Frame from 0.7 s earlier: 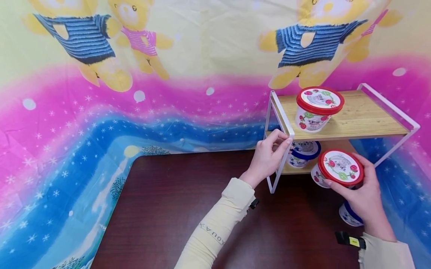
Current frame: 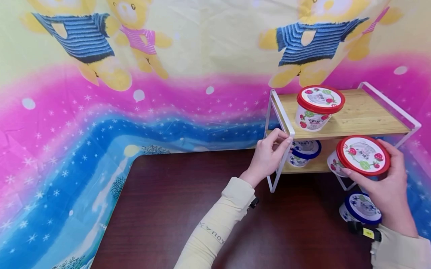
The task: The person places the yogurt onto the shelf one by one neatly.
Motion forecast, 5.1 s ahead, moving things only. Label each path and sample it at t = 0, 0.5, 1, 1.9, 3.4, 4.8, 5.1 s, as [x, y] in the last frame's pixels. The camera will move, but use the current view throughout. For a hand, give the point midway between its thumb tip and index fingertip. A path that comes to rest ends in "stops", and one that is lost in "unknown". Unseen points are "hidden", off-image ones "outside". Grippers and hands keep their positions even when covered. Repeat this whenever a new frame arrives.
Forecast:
red-lidded strawberry yogurt cup: [358, 158] [369, 149] [379, 143] [394, 130] [385, 100] [378, 105] [375, 104]
right hand: [369, 155] [380, 146] [391, 139] [406, 129] [398, 94] [394, 97] [395, 98]

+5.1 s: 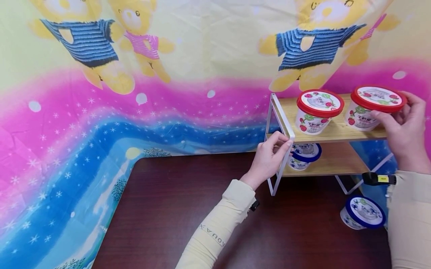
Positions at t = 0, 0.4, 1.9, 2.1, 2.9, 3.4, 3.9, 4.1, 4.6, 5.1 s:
right hand: [393, 101] [397, 101] [413, 104] [413, 108] [416, 121] [418, 133] [416, 144] [417, 149] [411, 161] [403, 173]

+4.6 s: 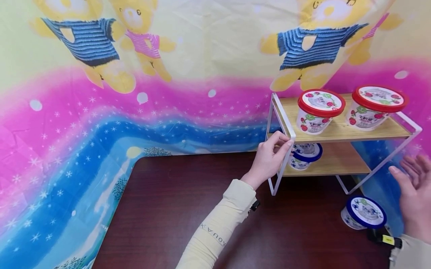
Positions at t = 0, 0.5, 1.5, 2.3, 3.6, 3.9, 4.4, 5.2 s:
right hand: [412, 162] [405, 174] [398, 188] [382, 199] [373, 208] [372, 208] [366, 209] [367, 208]

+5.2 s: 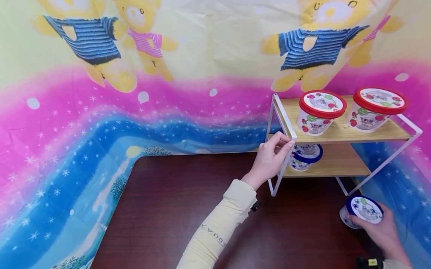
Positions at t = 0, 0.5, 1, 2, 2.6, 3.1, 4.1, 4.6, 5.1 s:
blue-lidded blueberry yogurt cup: [361, 212] [361, 207] [362, 205] [361, 201] [362, 200] [363, 196] [365, 188] [365, 184] [364, 179]
right hand: [367, 209] [367, 204] [371, 203] [371, 199] [372, 197] [374, 194] [375, 185] [376, 181] [373, 176]

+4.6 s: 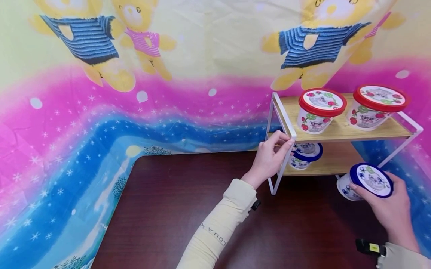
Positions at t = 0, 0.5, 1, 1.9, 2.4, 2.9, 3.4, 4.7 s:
blue-lidded blueberry yogurt cup: [366, 182] [364, 177] [362, 174] [360, 164] [360, 159] [361, 156] [358, 155] [350, 153]
right hand: [376, 180] [373, 174] [372, 171] [369, 161] [370, 155] [373, 152] [369, 147] [360, 144]

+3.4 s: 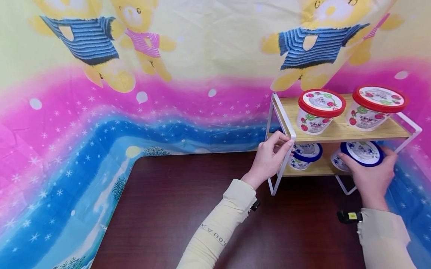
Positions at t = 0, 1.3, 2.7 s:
blue-lidded blueberry yogurt cup: [357, 155] [349, 153] [346, 155]
right hand: [368, 148] [360, 144] [356, 146]

